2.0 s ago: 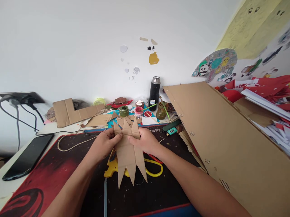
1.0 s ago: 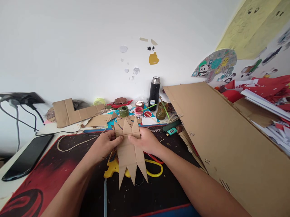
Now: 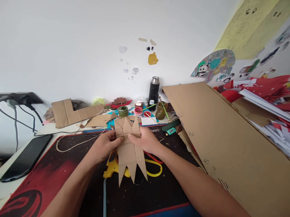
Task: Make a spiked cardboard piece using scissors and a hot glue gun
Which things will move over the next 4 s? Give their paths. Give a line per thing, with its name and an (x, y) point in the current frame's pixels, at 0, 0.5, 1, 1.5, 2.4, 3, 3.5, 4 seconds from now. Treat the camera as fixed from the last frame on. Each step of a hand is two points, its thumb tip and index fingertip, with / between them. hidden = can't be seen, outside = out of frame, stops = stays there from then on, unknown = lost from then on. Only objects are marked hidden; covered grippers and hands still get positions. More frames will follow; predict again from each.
spiked cardboard piece: (130, 149) (131, 147) (130, 148) (130, 146) (129, 144) (130, 145) (132, 142) (129, 143)

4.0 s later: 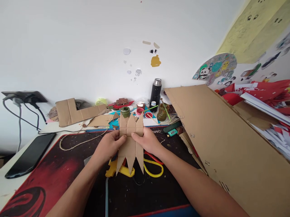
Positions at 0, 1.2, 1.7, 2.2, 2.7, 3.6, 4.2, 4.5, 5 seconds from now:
spiked cardboard piece: (131, 143) (135, 128) (135, 127) (129, 134) (123, 142) (129, 150) (123, 150) stops
left hand: (131, 136)/(129, 135) (135, 148)/(137, 138) (144, 150)/(142, 137) unknown
right hand: (131, 134)/(130, 130) (144, 117)/(142, 120) (144, 117)/(140, 121) (124, 139)/(123, 143) (134, 125)/(133, 133) (131, 130)/(130, 133) (129, 132)/(132, 137) stops

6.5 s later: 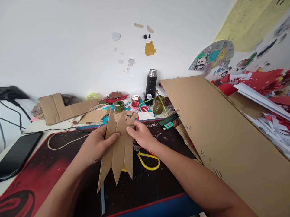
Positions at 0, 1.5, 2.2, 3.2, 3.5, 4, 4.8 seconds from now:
right hand: (124, 128)/(123, 128) (122, 131)/(123, 131) (121, 131)/(122, 130) (122, 131)/(122, 128) (122, 131)/(122, 128) (121, 134)/(121, 134) (122, 133)/(120, 132)

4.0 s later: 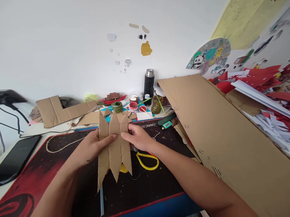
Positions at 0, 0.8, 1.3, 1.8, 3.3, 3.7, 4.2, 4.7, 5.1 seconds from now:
spiked cardboard piece: (115, 143) (118, 143) (116, 142) (118, 141) (116, 141) (118, 139) stops

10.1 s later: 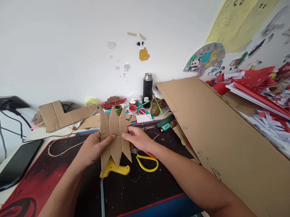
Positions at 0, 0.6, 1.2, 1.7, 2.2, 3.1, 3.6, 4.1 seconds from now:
spiked cardboard piece: (115, 136) (116, 136) (117, 136) (119, 137) (119, 137) (120, 145) (122, 145) (119, 143)
left hand: (120, 135)/(116, 136) (121, 136)/(119, 135) (123, 135)/(122, 134) (121, 135)/(121, 135) (124, 134)/(122, 135) (123, 133)/(123, 135) (126, 135)/(123, 138) (122, 131)/(119, 135)
right hand: (119, 135)/(120, 137) (120, 134)/(121, 136) (122, 133)/(127, 139) (123, 133)/(127, 139) (123, 133)/(128, 138) (122, 131)/(122, 135) (124, 131)/(130, 136) (122, 134)/(122, 138)

